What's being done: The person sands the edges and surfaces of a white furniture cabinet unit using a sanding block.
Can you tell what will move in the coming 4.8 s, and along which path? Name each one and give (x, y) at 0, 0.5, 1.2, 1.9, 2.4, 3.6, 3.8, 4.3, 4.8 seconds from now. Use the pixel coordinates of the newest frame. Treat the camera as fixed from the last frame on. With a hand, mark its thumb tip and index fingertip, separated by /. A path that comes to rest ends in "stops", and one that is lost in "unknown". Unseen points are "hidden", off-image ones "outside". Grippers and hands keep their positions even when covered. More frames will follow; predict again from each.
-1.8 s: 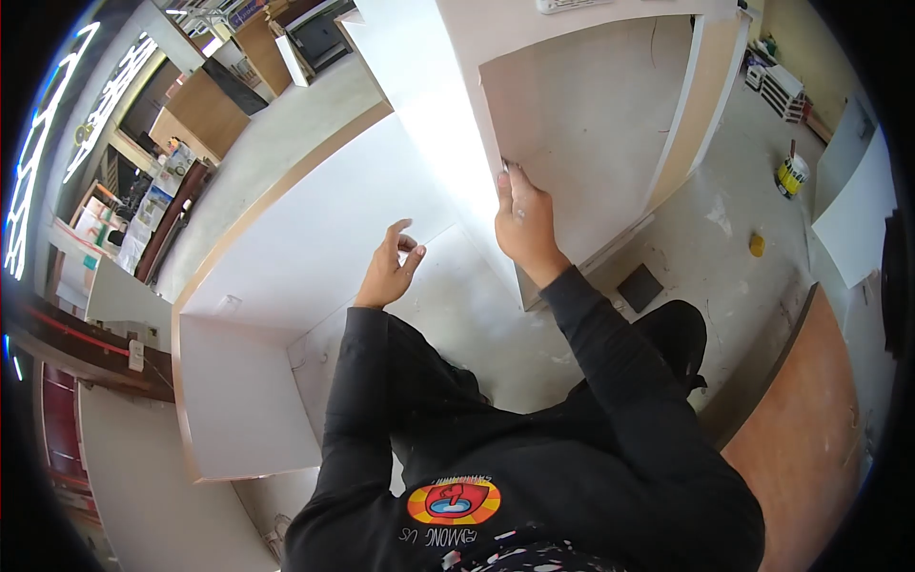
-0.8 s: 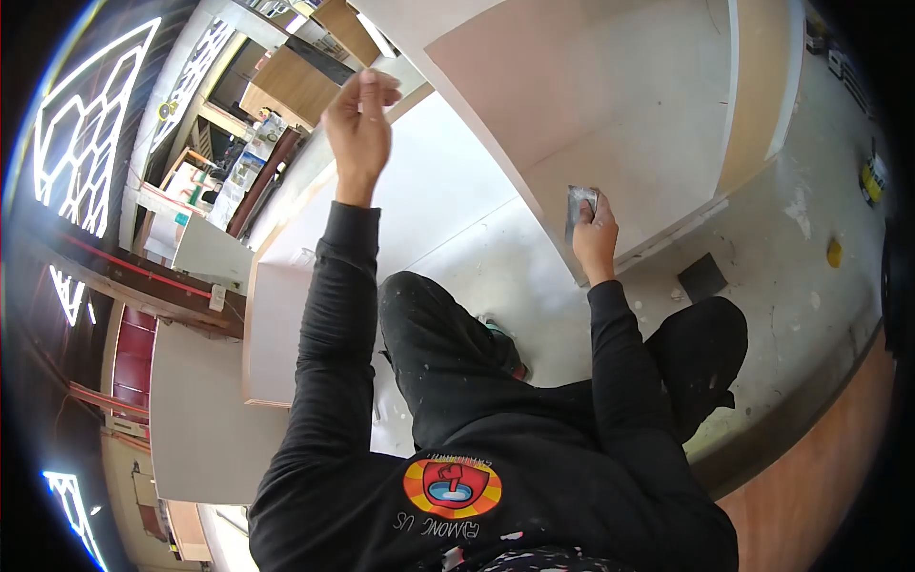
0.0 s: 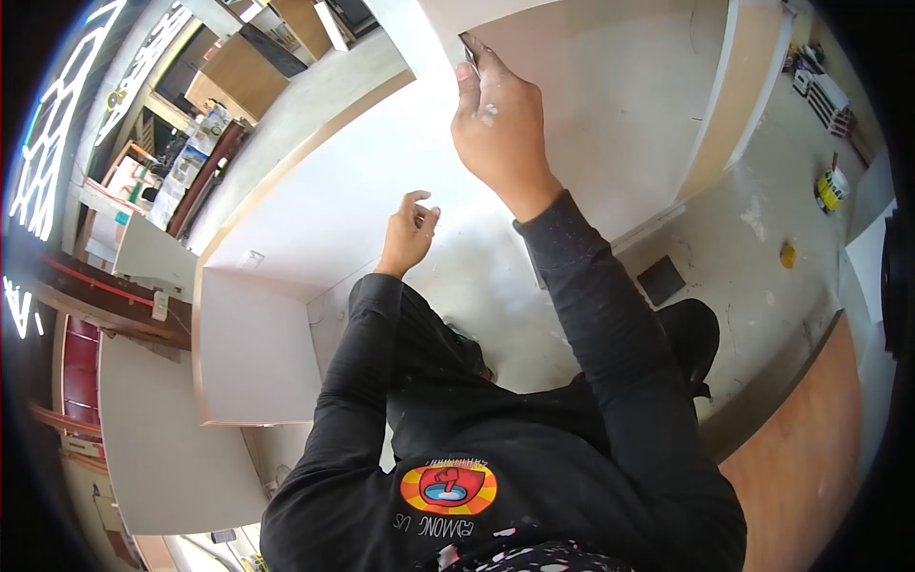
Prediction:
dark grey folded sandpaper pad: (469, 51) (469, 53) (488, 116) (523, 194) (543, 256) (536, 243) (509, 212) (512, 216) (528, 227)
left hand: (435, 207)/(425, 194) (436, 199)/(431, 183) (428, 200)/(419, 181) (424, 212)/(413, 191) (431, 219)/(415, 199) (444, 233)/(432, 210) (438, 238)/(428, 212) (428, 259)/(424, 224) (432, 267)/(419, 221)
right hand: (475, 98)/(468, 54) (468, 103)/(483, 50) (476, 136)/(495, 92) (520, 212)/(536, 183) (531, 251)/(546, 236) (515, 239)/(540, 234) (473, 229)/(527, 208) (462, 230)/(511, 198) (478, 232)/(530, 203)

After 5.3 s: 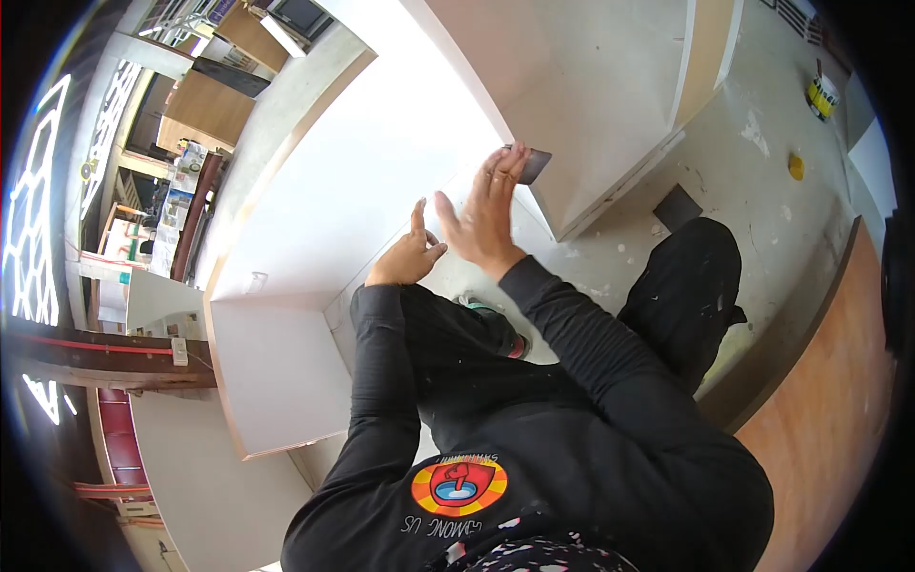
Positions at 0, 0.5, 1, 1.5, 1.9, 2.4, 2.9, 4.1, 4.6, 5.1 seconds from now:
dark grey folded sandpaper pad: (523, 166) (479, 97) (438, 33) (492, 103) (495, 123) (536, 195) (532, 233) (549, 254) (533, 232) (536, 238)
left hand: (441, 245)/(413, 200) (433, 257)/(404, 212) (441, 250)/(412, 204) (442, 252)/(412, 205) (440, 253)/(412, 208) (435, 261)/(409, 213) (442, 256)/(419, 209) (503, 259)/(500, 229) (503, 278)/(498, 251) (508, 272)/(508, 245)
right hand: (441, 191)/(504, 146) (422, 145)/(471, 73) (393, 101)/(413, 23) (443, 149)/(488, 90) (437, 162)/(495, 107) (485, 208)/(545, 181) (511, 232)/(547, 221) (534, 251)/(533, 249) (512, 221)/(550, 227) (519, 241)/(545, 239)

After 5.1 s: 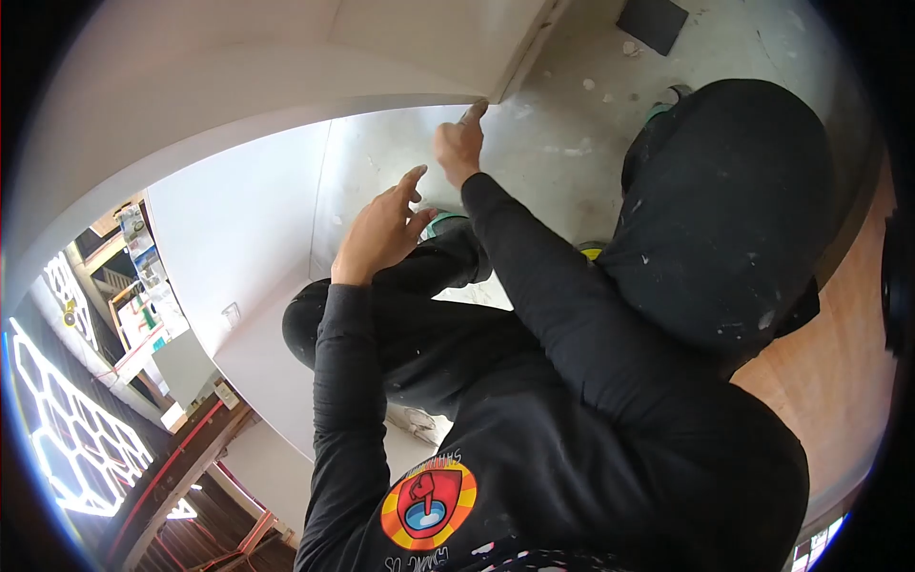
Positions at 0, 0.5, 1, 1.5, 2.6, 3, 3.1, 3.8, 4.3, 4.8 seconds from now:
dark grey folded sandpaper pad: (470, 113) (482, 106) (466, 106) (455, 106) (464, 120) (472, 113) (481, 111) (466, 111) (433, 93) (410, 89)
left hand: (434, 211)/(422, 169) (433, 217)/(424, 168) (437, 215)/(429, 163) (430, 221)/(419, 218) (436, 217)/(432, 200) (438, 214)/(435, 192) (440, 216)/(436, 193) (437, 217)/(435, 200) (434, 238)/(431, 224) (437, 243)/(430, 228)
right hand: (449, 129)/(485, 107) (450, 122)/(478, 103) (454, 116)/(470, 107) (430, 116)/(475, 90) (509, 85)/(483, 92) (520, 82)/(486, 83) (522, 83)/(485, 81) (499, 81)/(480, 85) (402, 104)/(447, 91) (354, 151)/(411, 75)

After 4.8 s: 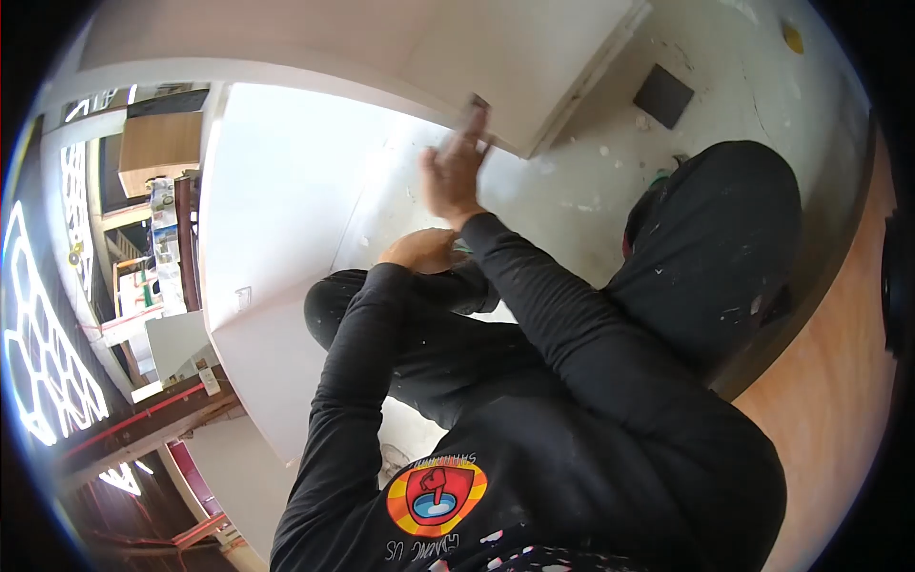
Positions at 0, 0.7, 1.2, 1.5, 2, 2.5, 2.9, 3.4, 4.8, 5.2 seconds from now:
dark grey folded sandpaper pad: (470, 114) (375, 86) (458, 118) (420, 119) (462, 181) (465, 182) (466, 182) (503, 171) (496, 142) (511, 145)
left hand: (461, 256)/(456, 245) (463, 257)/(462, 240) (465, 258)/(463, 242) (460, 259)/(459, 240) (465, 250)/(462, 229) (469, 203)/(449, 207) (474, 195)/(445, 196) (507, 200)/(507, 186) (449, 250)/(444, 222) (457, 248)/(457, 217)
right hand: (420, 148)/(472, 106) (324, 172)/(371, 83) (384, 175)/(452, 109) (365, 178)/(433, 106) (459, 175)/(478, 163) (502, 211)/(498, 212) (496, 210)/(501, 208) (503, 163)/(504, 163) (467, 147)/(507, 142) (482, 149)/(510, 141)

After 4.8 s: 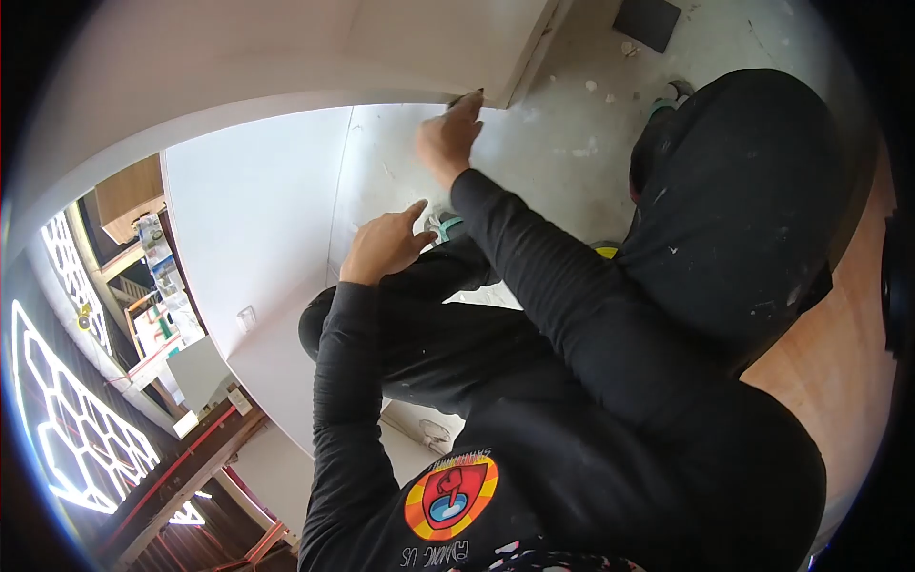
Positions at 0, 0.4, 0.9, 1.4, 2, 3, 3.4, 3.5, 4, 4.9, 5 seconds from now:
dark grey folded sandpaper pad: (463, 100) (481, 100) (494, 109) (495, 108) (485, 110) (480, 106) (427, 109) (448, 113) (404, 104) (276, 130) (215, 151)
left hand: (433, 235)/(422, 205) (441, 233)/(435, 197) (445, 231)/(440, 197) (445, 236)/(443, 204) (449, 227)/(451, 193) (451, 234)/(453, 201) (451, 235)/(447, 212) (454, 239)/(445, 222) (454, 234)/(451, 207) (460, 227)/(458, 184) (460, 230)/(459, 186)
right hand: (431, 113)/(477, 97) (449, 111)/(480, 95) (473, 121)/(482, 102) (475, 118)/(499, 98) (460, 116)/(483, 102) (463, 121)/(482, 103) (406, 131)/(458, 88) (425, 128)/(472, 90) (376, 123)/(399, 57) (283, 158)/(226, 95) (229, 174)/(152, 114)

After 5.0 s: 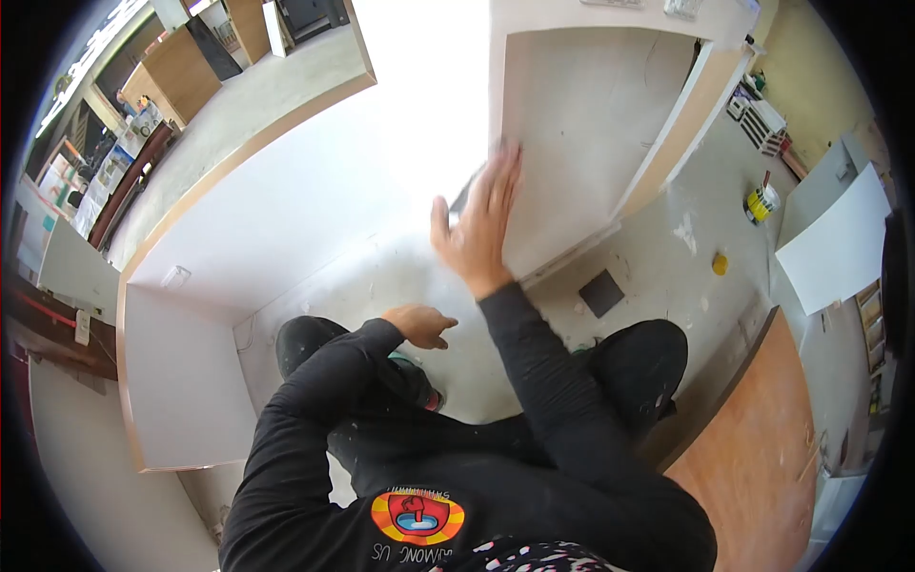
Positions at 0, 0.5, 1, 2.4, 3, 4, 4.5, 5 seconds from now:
dark grey folded sandpaper pad: (475, 186) (515, 224) (525, 189) (529, 179) (512, 97) (511, 82) outside (505, 8)
left hand: (441, 350)/(452, 325) (444, 303)/(449, 283) (489, 42)/outside (492, 39)/outside (403, 210)/(381, 189) (410, 274)/(396, 213) (416, 278)/(403, 217) (418, 278)/(403, 218)
right hand: (441, 195)/(501, 145) (496, 233)/(530, 200) (543, 198)/(541, 161) (533, 194)/(536, 151) (467, 144)/(485, 84) (469, 113)/(488, 56) (478, 31)/outside (462, 60)/outside

